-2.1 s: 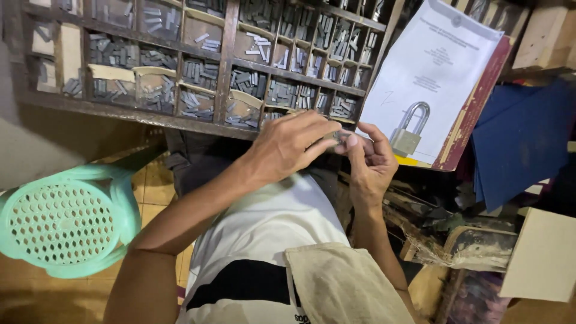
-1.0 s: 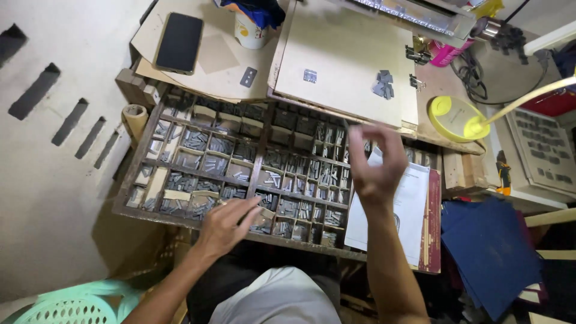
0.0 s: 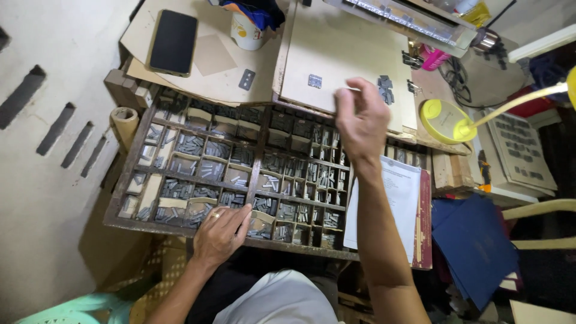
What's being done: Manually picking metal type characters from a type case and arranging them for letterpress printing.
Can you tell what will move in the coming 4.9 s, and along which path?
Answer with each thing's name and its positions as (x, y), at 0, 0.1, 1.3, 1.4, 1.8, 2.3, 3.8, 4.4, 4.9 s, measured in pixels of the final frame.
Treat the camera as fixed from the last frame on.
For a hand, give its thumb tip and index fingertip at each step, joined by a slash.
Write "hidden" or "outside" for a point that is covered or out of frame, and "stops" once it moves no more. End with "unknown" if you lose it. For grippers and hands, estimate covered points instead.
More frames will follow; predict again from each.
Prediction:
left hand: (248, 215)/(250, 208) (248, 216)/(251, 206) (248, 216)/(250, 206) (248, 215)/(249, 206) (247, 216)/(249, 206) (255, 214)/(250, 224) (426, 315)/(425, 317) (396, 298)/(391, 284) (339, 264)/(332, 266)
right hand: (346, 90)/(346, 81) (367, 92)/(364, 86) (332, 80)/(335, 80) (327, 78)/(330, 80) (322, 73)/(324, 78) (347, 74)/(353, 94) (291, 226)/(282, 229) (250, 158)/(258, 161) (203, 148)/(206, 148)

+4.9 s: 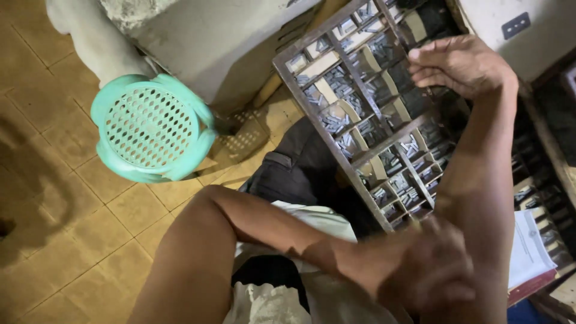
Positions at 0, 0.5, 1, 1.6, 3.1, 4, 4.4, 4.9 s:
small bunch of metal type: hidden hidden hidden hidden hidden (325, 106) (326, 119) (334, 118)
left hand: (466, 279)/(441, 269) (368, 236)/(372, 231) (342, 179)/(342, 176) (316, 123)/(318, 113) (309, 122)/(320, 110) (315, 113)/(319, 99) (318, 125)/(324, 109) (333, 123)/(340, 106)
right hand: (412, 61)/(411, 62) (327, 95)/(320, 94) (313, 90)/(316, 93) (334, 101)/(335, 103) (313, 80)/(317, 73) (342, 112)/(341, 105) (344, 122)/(340, 118) (345, 115)/(338, 118)

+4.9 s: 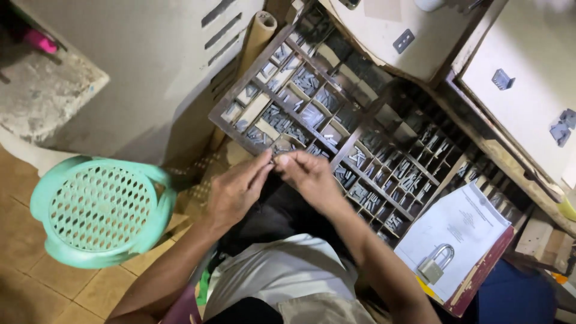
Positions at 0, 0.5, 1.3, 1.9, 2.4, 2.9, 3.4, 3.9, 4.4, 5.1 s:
small bunch of metal type: (274, 159) (268, 155) (295, 149) (315, 179) (300, 184) (290, 170) (308, 154) (324, 164) (268, 132) (264, 139)
left hand: (272, 165)/(273, 150) (261, 162)/(268, 154) (288, 151)/(299, 147) (301, 180)/(316, 175) (293, 183)/(302, 185) (285, 168)/(294, 167) (302, 159)/(311, 150) (317, 167)/(326, 154) (267, 136)/(266, 122) (266, 142)/(266, 133)
right hand: (284, 152)/(278, 156) (326, 59)/(322, 67) (330, 140)/(335, 128) (316, 185)/(319, 169) (321, 122)/(325, 121) (315, 113)/(316, 113) (333, 154)/(332, 142) (326, 169)/(324, 165) (332, 174)/(328, 175) (293, 146)/(291, 142)

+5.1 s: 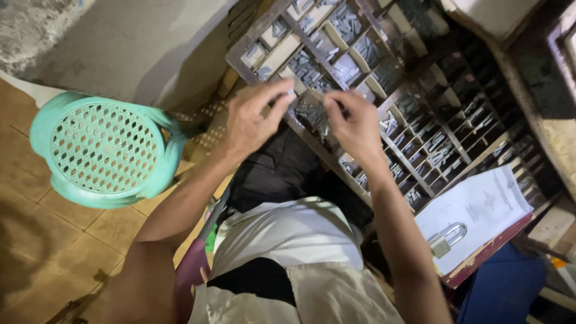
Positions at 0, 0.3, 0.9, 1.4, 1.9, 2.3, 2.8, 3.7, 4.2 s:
small bunch of metal type: (292, 92) (326, 123) (337, 137) (340, 152) (338, 147) (333, 137) (318, 89) (319, 84) (327, 82)
left hand: (294, 97)/(296, 85) (325, 124)/(332, 110) (336, 141)/(342, 119) (344, 155)/(351, 136) (334, 150)/(349, 131) (327, 140)/(345, 130) (307, 88)/(325, 84) (322, 81)/(323, 83) (316, 82)/(328, 80)
right hand: (323, 104)/(322, 99) (343, 123)/(344, 114) (348, 142)/(349, 134) (348, 150)/(341, 145) (347, 150)/(339, 137) (334, 139)/(341, 114) (381, 15)/(374, 20) outside (369, 5)/(365, 2)

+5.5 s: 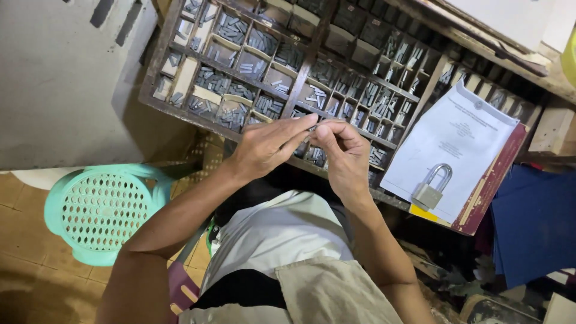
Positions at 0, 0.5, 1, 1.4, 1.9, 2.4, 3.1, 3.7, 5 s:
small bunch of metal type: (312, 129) (326, 138) (329, 139) (331, 142) outside outside outside outside outside
left hand: (308, 130)/(319, 120) (323, 140)/(330, 125) (320, 143)/(333, 126) (316, 140)/(337, 132) outside outside outside outside (245, 95)/(249, 79)
right hand: (320, 128)/(315, 130) (340, 142)/(327, 136) (333, 146)/(336, 139) (321, 147)/(324, 143) outside outside outside outside outside

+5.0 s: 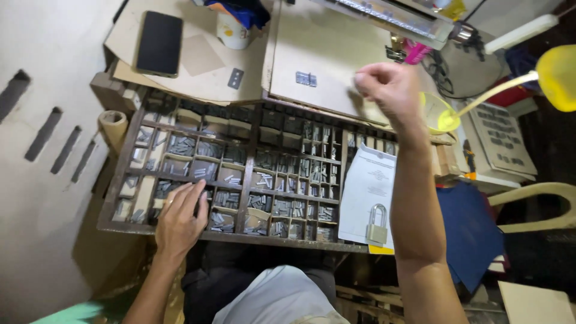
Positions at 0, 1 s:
right hand: (355, 78)/(352, 80) (343, 111)/(345, 108)

